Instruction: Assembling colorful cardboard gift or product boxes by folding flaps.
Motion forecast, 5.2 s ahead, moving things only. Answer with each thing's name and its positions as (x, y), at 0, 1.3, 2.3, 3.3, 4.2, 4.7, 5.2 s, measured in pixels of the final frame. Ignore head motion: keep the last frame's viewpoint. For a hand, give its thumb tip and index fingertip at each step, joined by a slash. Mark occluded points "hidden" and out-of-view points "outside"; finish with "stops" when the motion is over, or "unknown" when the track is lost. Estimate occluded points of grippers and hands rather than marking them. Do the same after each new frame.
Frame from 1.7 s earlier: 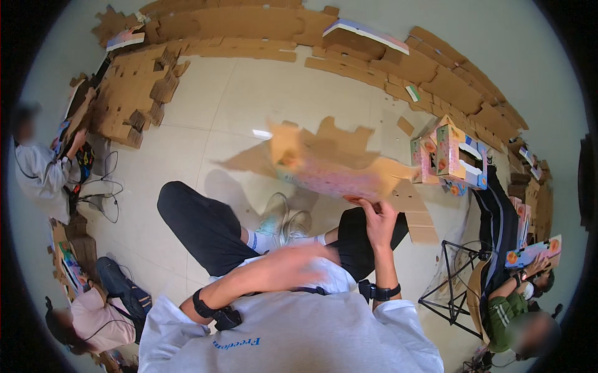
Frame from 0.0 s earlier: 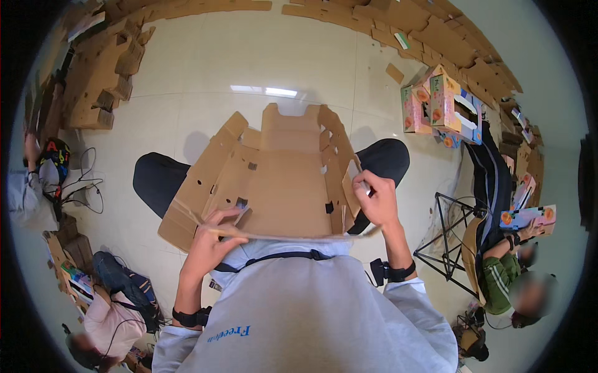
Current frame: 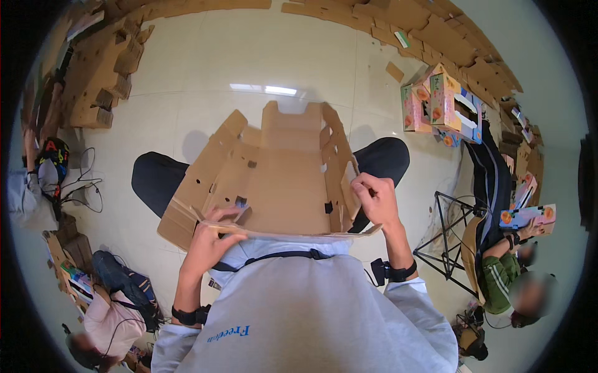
colorful peach-print cardboard box: (276, 180) (266, 163) (279, 163) (312, 145) stops
left hand: (244, 239)/(242, 230) (197, 201)/(177, 169) (257, 262)/(248, 263) (257, 228)/(230, 185) (262, 214)/(250, 190) (250, 197)/(230, 170) (252, 210)/(237, 182)
right hand: (356, 185)/(353, 185) (322, 203)/(329, 181) (341, 228)/(352, 179) (397, 204)/(367, 181) (353, 190)/(359, 175) (345, 198)/(355, 184) (363, 96)/(391, 68)

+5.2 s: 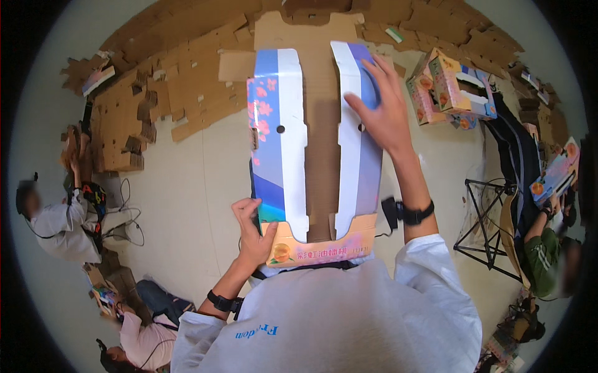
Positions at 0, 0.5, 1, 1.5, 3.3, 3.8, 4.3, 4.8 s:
colorful peach-print cardboard box: (316, 154) (315, 159) (318, 160) (317, 154) (310, 167) (306, 166) (305, 168) (309, 164)
left hand: (274, 223)/(256, 198) (277, 159)/(268, 126) (282, 81)/(269, 89) (232, 81)/(238, 83) (247, 94)/(264, 91) (255, 123)/(266, 110) (260, 207)/(263, 185) (310, 207)/(300, 203)
right hand: (347, 98)/(366, 64) (328, 85)/(345, 89) (394, 82)/(383, 83) (348, 56)/(338, 57) (358, 78)/(352, 76) (353, 131)/(358, 109) (366, 215)/(363, 197) (329, 172)/(349, 127)

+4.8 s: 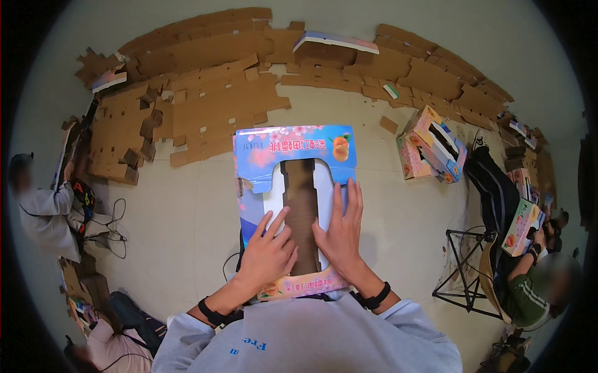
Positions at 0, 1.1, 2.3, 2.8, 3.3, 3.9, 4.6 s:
colorful peach-print cardboard box: (297, 210) (307, 206) (439, 131) stops
colorful peach-print cardboard box: (222, 110) (222, 110) (222, 110) (208, 148) (214, 154) (212, 143) (293, 169)
left hand: (296, 249)/(287, 245) (255, 236)/(249, 209) (277, 209)/(280, 202) (243, 170)/(246, 171) (247, 183)/(250, 190) (256, 170)/(256, 177) (274, 258)/(265, 270)
right hand: (317, 220)/(339, 182) (351, 256)/(358, 226) (350, 194)/(367, 182) (383, 211)/(399, 201) (395, 215)/(407, 206) (398, 218)/(409, 207) (349, 202)/(392, 172)

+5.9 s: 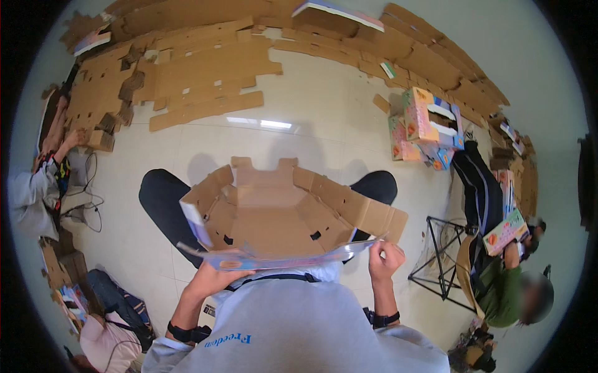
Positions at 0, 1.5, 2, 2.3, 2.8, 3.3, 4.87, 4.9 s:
colorful peach-print cardboard box: (280, 216) (283, 192) (279, 172) (275, 180) (265, 165) (282, 173) (300, 172) (301, 173)
left hand: (251, 274)/(251, 262) (248, 270)/(248, 249) (250, 261)/(249, 244) (240, 260)/(240, 245) (180, 270)/(172, 238) (239, 268)/(252, 241) (254, 244)/(218, 201) (254, 245)/(220, 201)
right hand: (375, 240)/(377, 251) (396, 218)/(398, 212) (303, 255)/(303, 241) (313, 240)/(341, 201) (319, 222)/(340, 179) (318, 224)/(338, 180) (361, 225)/(357, 200) (361, 226)/(358, 202)

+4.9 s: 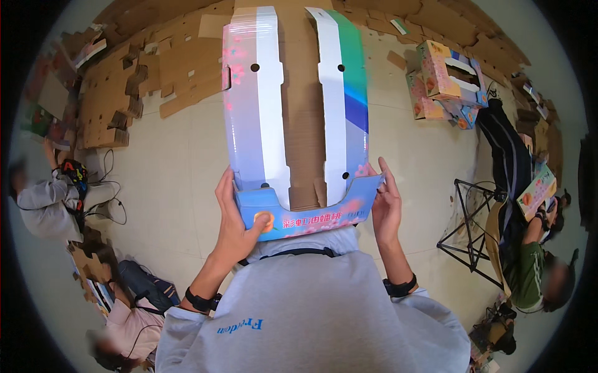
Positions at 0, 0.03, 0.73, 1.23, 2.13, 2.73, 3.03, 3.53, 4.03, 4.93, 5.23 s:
colorful peach-print cardboard box: (299, 126) (300, 126) (303, 118) (305, 119) (304, 115) (295, 142) (296, 149) (302, 152) (298, 144) (299, 150) (300, 150)
left hand: (266, 213)/(224, 170) (266, 214)/(226, 170) (247, 178)/(238, 156) (240, 166)/(227, 152) (291, 182)/(292, 172) (284, 220)/(284, 216) (286, 191)/(300, 172) (273, 62)/(259, 69) (218, 73)/(232, 71) (234, 71)/(245, 64) (236, 71)/(250, 68)
right hand: (381, 185)/(376, 159) (382, 187)/(377, 161) (363, 169)/(377, 144) (364, 160)/(367, 170) (310, 169)/(323, 166) (329, 141)/(336, 121) (314, 77)/(332, 54) (336, 77)/(349, 63) (352, 54)/(339, 53) (356, 58)/(347, 56) (360, 61)/(351, 61)

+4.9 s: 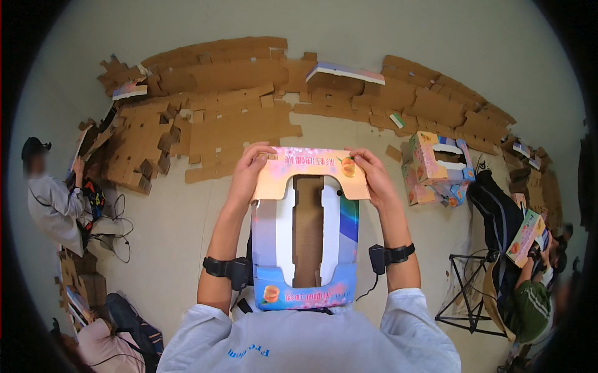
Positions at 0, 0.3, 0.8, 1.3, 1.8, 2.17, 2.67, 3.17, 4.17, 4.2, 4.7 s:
colorful peach-print cardboard box: (306, 227) (307, 227) (309, 227) (309, 227) (305, 229) (304, 229) (307, 229) (309, 228) (339, 214) (346, 207) (443, 158)
left hand: (264, 159)/(273, 154) (266, 159)/(276, 158) (255, 151)/(256, 147) (256, 162)/(252, 162) (262, 167)/(253, 158) (311, 215)/(311, 209) (317, 222)/(314, 220) (296, 212)/(304, 181) (276, 225)/(279, 208) (278, 226)/(283, 211) (270, 222)/(279, 213)
right hand: (354, 156)/(347, 154) (358, 157)/(351, 158) (369, 158)/(365, 156) (368, 165)/(365, 172) (361, 168)/(355, 174) (364, 182)/(355, 189) (362, 187)/(363, 186) (322, 233)/(352, 199) (373, 260)/(374, 247) (379, 255)/(378, 245) (396, 201)/(388, 196)

